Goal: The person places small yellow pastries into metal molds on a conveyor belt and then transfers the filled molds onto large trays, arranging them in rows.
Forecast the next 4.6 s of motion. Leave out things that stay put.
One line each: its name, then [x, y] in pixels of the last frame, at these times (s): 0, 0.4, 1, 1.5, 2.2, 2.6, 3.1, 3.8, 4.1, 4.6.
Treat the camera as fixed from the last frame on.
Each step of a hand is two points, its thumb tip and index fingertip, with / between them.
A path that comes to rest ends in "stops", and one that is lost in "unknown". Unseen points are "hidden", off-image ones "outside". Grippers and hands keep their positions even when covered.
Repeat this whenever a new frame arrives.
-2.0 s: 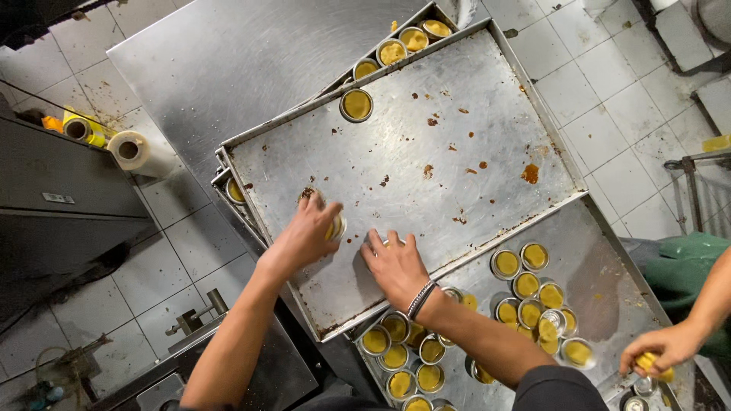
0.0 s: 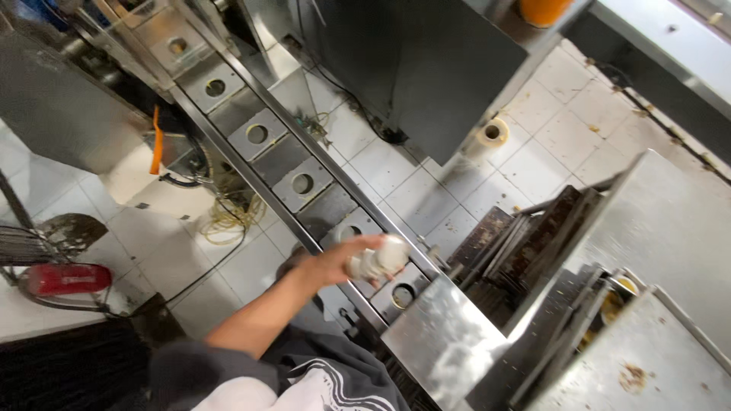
stack of metal pastry molds: [378, 258] [242, 123] [241, 119] [250, 124] [227, 110] [297, 187] [279, 156] [246, 110] [239, 116] [246, 125]
stack of metal pastry molds: hidden hidden [337, 218] [305, 177] [291, 166] [341, 240] [328, 215] [348, 235] [333, 222] [322, 209]
left hand: [382, 248]/[396, 248] [252, 134]/[240, 113] [251, 130]/[245, 105] [262, 134]/[255, 114] [244, 121]/[236, 99] [290, 204]/[308, 183] [281, 171]/[289, 154] [254, 112]/[256, 87] [251, 106]/[253, 94] [253, 105]/[263, 108]

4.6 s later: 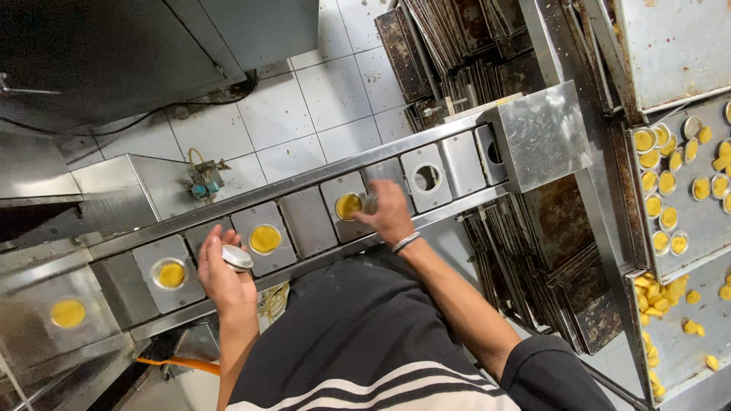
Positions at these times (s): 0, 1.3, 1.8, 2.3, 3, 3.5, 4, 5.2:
stack of metal pastry molds: [236, 257] [227, 256] [221, 259] [211, 268] [211, 265] [215, 259] [204, 267] [311, 229]
stack of metal pastry molds: [370, 203] [416, 181] [461, 161] [429, 175] [422, 183] [429, 176] [397, 185] [346, 221]
left hand: [214, 240]/[216, 229] [204, 239]/[223, 232] [199, 243]/[222, 235] [188, 252]/[209, 243] [187, 249]/[210, 241] [190, 243]/[213, 234] [180, 252]/[203, 243] [318, 237]/[315, 220]
right hand: [352, 214]/[370, 184] [396, 190]/[416, 169] [439, 158]/[467, 149] [412, 176]/[428, 161] [402, 184]/[422, 166] [408, 177]/[426, 164] [373, 189]/[400, 179] [332, 237]/[343, 212]

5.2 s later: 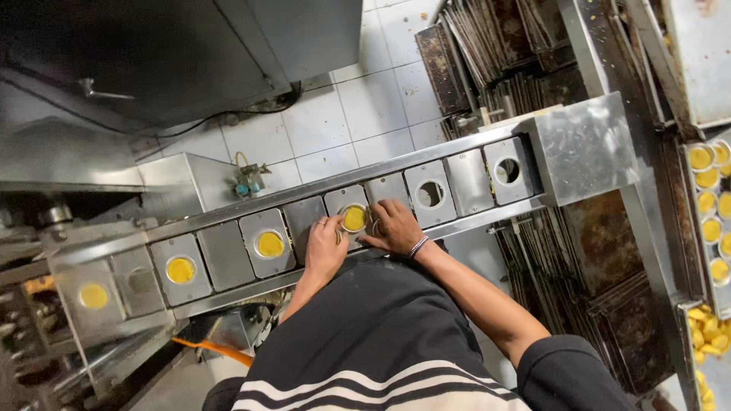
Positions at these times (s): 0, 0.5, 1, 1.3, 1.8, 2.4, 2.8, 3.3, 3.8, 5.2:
stack of metal pastry molds: [339, 228] [320, 233] [271, 244] [266, 247] [233, 251] [330, 248] [303, 241] [303, 246] [305, 244] [345, 237]
stack of metal pastry molds: [373, 223] [362, 234] [369, 231] [373, 230] [382, 223] [441, 193] [403, 202] [454, 187] hidden hidden
metal mold with yellow pastry: hidden hidden hidden hidden hidden hidden hidden hidden [422, 194] [316, 236]
left hand: [346, 237]/[344, 220] [328, 247]/[313, 220] [287, 255]/[261, 234] [283, 257]/[259, 235] [253, 253]/[225, 245] [338, 265]/[336, 230] [317, 254]/[304, 221] [326, 258]/[305, 227] [331, 256]/[308, 222] [369, 252]/[348, 216]
right hand: [359, 237]/[371, 214] [359, 246]/[356, 223] [364, 245]/[358, 222] [364, 241]/[360, 218] [367, 235]/[371, 211] [428, 188]/[448, 182] [393, 214]/[404, 192] [432, 192]/[455, 166] [403, 208]/[405, 183] [359, 224]/[349, 216]

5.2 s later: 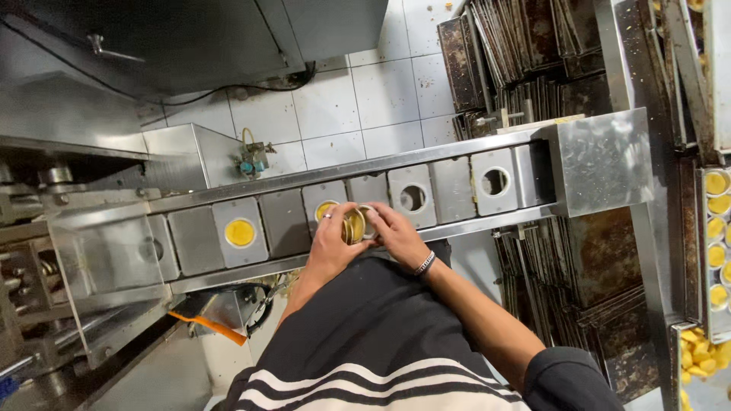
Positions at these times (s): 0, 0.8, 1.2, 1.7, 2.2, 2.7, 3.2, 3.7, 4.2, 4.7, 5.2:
stack of metal pastry molds: [351, 227] [357, 216] [375, 217] [382, 219] [353, 213] [355, 221] [340, 225] [301, 226] [347, 214] [330, 218] [391, 198]
metal mold with yellow pastry: [367, 223] [557, 211] [599, 216] [615, 219] [497, 203] [441, 203] [396, 209] [353, 216] [337, 229] stops
left hand: [374, 245]/[356, 206] [379, 232]/[360, 198] [404, 243]/[382, 200] [415, 250]/[390, 200] [381, 224]/[354, 197] [372, 236]/[361, 194] [348, 235]/[338, 202] [321, 234]/[304, 208] [364, 233]/[344, 199] [340, 229]/[331, 203] [411, 215]/[407, 195]
right hand: [367, 216]/[358, 206] [377, 211]/[373, 197] [387, 217]/[388, 195] [390, 223]/[397, 198] [414, 205]/[430, 190] [391, 213]/[394, 205] [362, 218]/[361, 218] [335, 222]/[340, 214] [423, 220]/[423, 215] [456, 248]/[455, 244] [474, 263]/[474, 260]

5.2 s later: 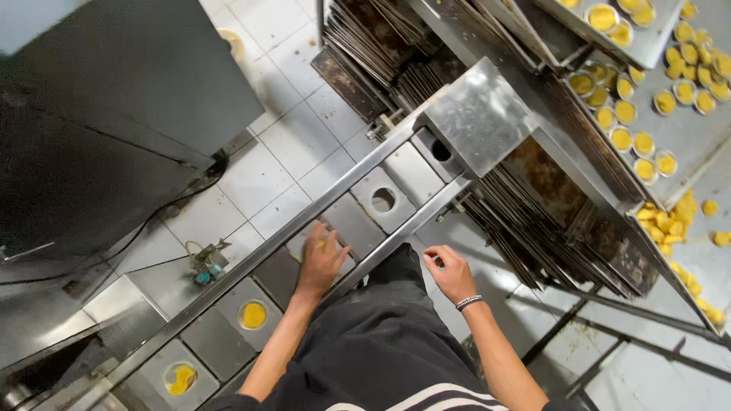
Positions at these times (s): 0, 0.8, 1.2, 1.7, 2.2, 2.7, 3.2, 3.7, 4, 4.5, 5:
stack of metal pastry molds: [323, 243] [302, 270] [323, 243] hidden hidden hidden hidden hidden hidden hidden hidden
left hand: [350, 247]/[335, 233] [329, 261]/[303, 252] [338, 251]/[334, 229] [406, 252]/[397, 213] [657, 345]/[679, 381] outside [713, 399]/outside [704, 395]/outside [689, 366]/[673, 382] [621, 285]/[611, 301] [636, 238]/[615, 242]
right hand: [425, 258]/[424, 256] [425, 257]/[426, 254] [454, 306]/[454, 308] [502, 331]/[499, 333] [646, 384]/[641, 370] outside outside outside outside [510, 381]/[495, 384] [522, 345]/[513, 351]

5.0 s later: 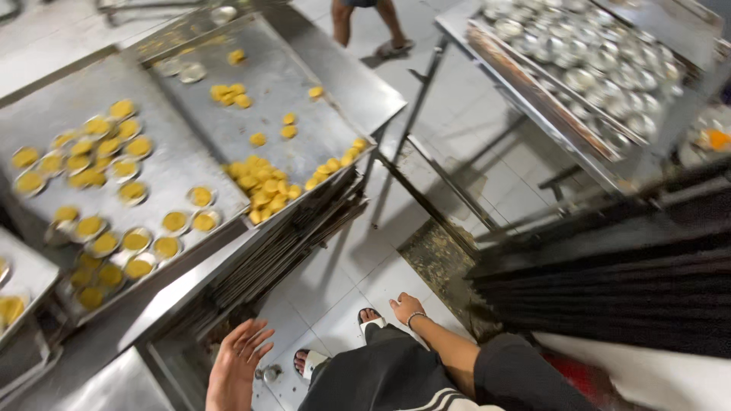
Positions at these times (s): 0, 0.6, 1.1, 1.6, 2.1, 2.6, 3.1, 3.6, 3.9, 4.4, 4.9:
left hand: [229, 338]/[248, 317] [248, 384]/[258, 377] [222, 387]/[234, 376] [220, 394]/[230, 384] [224, 394]/[234, 384] outside unknown
right hand: [391, 301]/[399, 301] [369, 306]/[381, 314] [353, 317]/[361, 319] [362, 319]/[365, 311] [359, 323]/[363, 319] [337, 323]/[340, 324] [350, 316]/[355, 317] [356, 336]/[362, 336] [123, 301]/[115, 303] outside outside

